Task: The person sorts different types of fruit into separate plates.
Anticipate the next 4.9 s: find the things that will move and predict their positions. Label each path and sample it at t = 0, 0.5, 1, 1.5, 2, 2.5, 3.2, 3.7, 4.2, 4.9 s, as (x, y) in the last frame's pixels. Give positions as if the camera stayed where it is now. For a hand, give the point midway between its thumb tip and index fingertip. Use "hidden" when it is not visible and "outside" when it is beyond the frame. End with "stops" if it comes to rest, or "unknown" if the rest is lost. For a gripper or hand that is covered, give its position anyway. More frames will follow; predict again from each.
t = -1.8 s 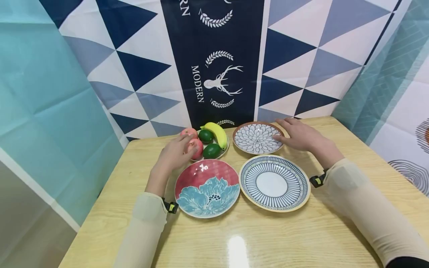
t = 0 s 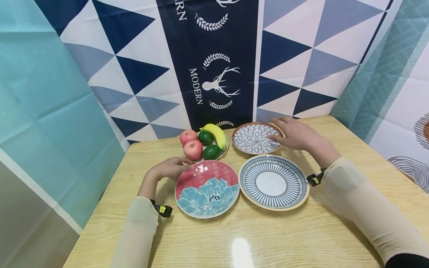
right hand: (277, 128) (276, 128) (276, 128) (270, 126) (254, 122) (234, 125) (222, 129) (219, 131) (219, 132) (221, 136)

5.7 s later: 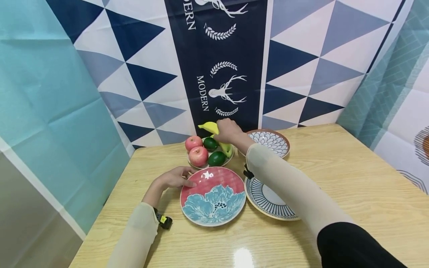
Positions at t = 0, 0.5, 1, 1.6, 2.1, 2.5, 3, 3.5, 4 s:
yellow banana: (218, 132) (214, 134) (212, 148) (215, 165) (216, 176) (214, 187) (212, 197) stops
right hand: (225, 135) (222, 137) (216, 148) (217, 165) (218, 176) (215, 186) (213, 198) stops

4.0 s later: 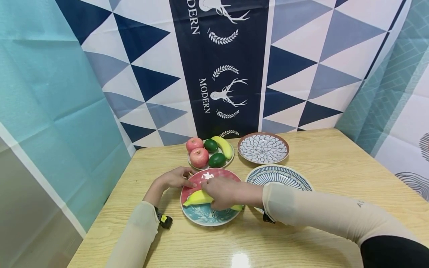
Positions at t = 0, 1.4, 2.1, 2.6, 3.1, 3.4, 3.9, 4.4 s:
right hand: (215, 200) (212, 180) (221, 149) (225, 139) (228, 138) (229, 138) (228, 143) (230, 146)

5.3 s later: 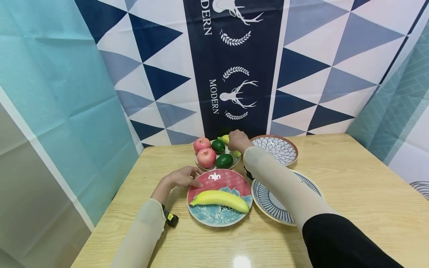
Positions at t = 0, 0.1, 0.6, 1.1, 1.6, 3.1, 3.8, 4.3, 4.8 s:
yellow banana: (232, 143) (233, 142) (231, 138) (228, 138) (225, 145) (221, 175) (223, 178) stops
right hand: (240, 146) (240, 145) (240, 144) (238, 143) (235, 148) (228, 177) (230, 180) (230, 181) (235, 167)

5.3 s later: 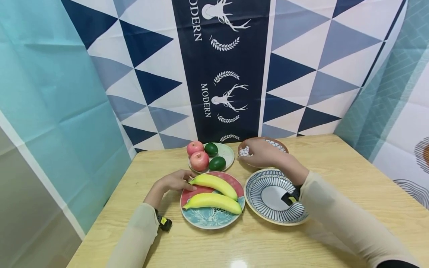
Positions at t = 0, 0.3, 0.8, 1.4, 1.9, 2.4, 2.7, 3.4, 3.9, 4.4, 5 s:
left hand: (204, 185) (204, 185) (204, 185) (204, 185) (205, 185) (204, 186) (205, 185) (205, 185) (205, 185) (205, 184) (199, 177)
right hand: (246, 155) (257, 149) (269, 144) (278, 148) (289, 155) (295, 166) (295, 172) (293, 179) stops

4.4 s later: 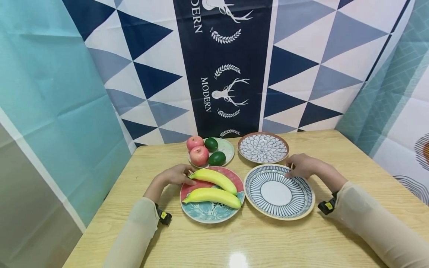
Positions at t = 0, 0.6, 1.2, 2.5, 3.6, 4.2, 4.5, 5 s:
dark green avocado: (217, 159) (217, 159) (217, 159) (218, 160) (243, 165) (264, 184) (275, 192) (286, 200)
left hand: (204, 180) (198, 172) (221, 156) (229, 160) (257, 167) (280, 186) (291, 195) (300, 203)

